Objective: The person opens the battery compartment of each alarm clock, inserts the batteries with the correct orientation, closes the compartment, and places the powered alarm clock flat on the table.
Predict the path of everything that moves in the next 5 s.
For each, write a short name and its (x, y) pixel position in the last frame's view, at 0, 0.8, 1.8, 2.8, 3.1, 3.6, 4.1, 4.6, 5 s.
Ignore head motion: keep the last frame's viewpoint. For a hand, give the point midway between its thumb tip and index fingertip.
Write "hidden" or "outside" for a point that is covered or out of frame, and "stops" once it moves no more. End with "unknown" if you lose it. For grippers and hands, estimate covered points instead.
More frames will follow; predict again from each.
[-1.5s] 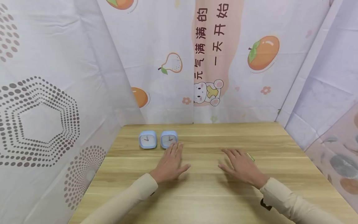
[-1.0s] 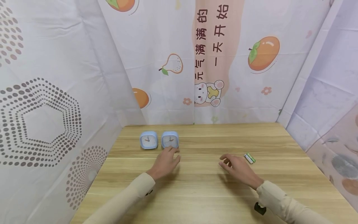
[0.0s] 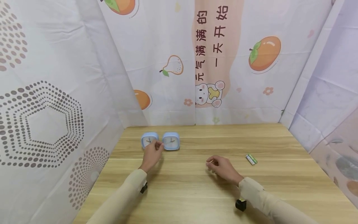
light blue square alarm clock: (171, 141) (171, 141) (171, 141) (171, 144) (173, 146) (176, 148) (179, 151) (184, 154) (189, 158)
left hand: (161, 146) (161, 140) (162, 142) (164, 141) (166, 144) (168, 146) (171, 147) (177, 152) (181, 155)
right hand: (206, 164) (191, 158) (177, 147) (178, 148) (179, 148) (182, 150) (186, 153) (190, 156) (195, 160)

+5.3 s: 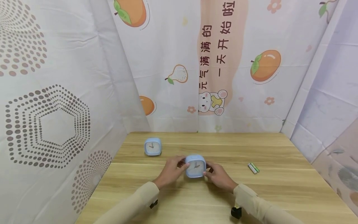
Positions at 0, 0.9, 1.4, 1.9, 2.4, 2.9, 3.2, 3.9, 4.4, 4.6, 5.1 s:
light blue square alarm clock: (195, 166) (206, 175) (214, 178) (217, 180) (221, 183) stops
left hand: (188, 162) (198, 173) (207, 176) (210, 179) (213, 183) (215, 184) (215, 184) (215, 183) (208, 185) (208, 186) (212, 188)
right hand: (201, 169) (213, 177) (220, 181) (225, 183) (228, 186) (230, 188) (230, 188) (230, 189) (234, 186) (234, 185) (233, 188)

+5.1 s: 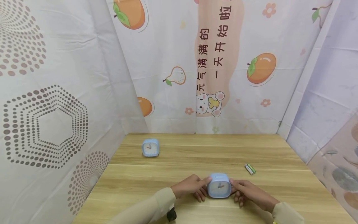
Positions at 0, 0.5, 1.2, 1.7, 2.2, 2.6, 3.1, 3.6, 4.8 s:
light blue square alarm clock: (219, 185) (218, 187) (217, 191) stops
left hand: (209, 189) (210, 189) (208, 194) (208, 196) (208, 196) (208, 196) (210, 195) (211, 195) (206, 193)
right hand: (230, 188) (229, 189) (225, 192) (224, 195) (223, 196) (225, 193) (224, 188) stops

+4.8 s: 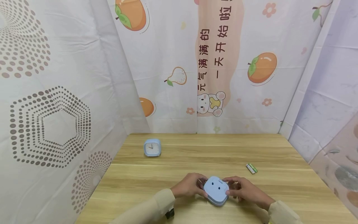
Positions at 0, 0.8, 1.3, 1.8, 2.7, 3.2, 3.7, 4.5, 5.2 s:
light blue battery cover: (220, 184) (222, 184) (223, 185) (221, 189) (220, 192) (218, 194) (217, 193) (215, 193) (214, 193)
right hand: (224, 188) (222, 187) (222, 188) (225, 190) (225, 193) (226, 197) (225, 199) (220, 191) (217, 193)

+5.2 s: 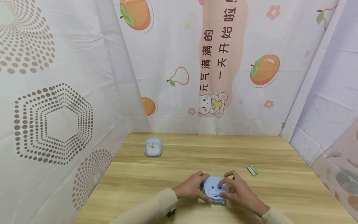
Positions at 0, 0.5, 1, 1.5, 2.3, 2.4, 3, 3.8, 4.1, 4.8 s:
light blue battery cover: (215, 194) (212, 193) (212, 193) (212, 193) (212, 192) (213, 192) (216, 188) (218, 188) (218, 189) (221, 188)
right hand: (218, 194) (214, 199) (216, 200) (216, 199) (215, 196) (215, 195) (216, 189) (219, 188) (219, 189) (223, 187)

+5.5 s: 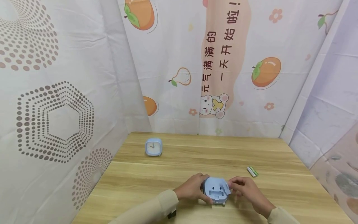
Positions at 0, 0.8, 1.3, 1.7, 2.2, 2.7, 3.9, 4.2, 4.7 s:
light blue battery cover: (226, 188) (232, 185) (238, 183) (241, 183) (245, 183) (251, 184) (259, 192) (261, 194) (264, 195)
right hand: (228, 186) (236, 185) (241, 184) (245, 183) (249, 184) (254, 185) (263, 193) (265, 195) (267, 196)

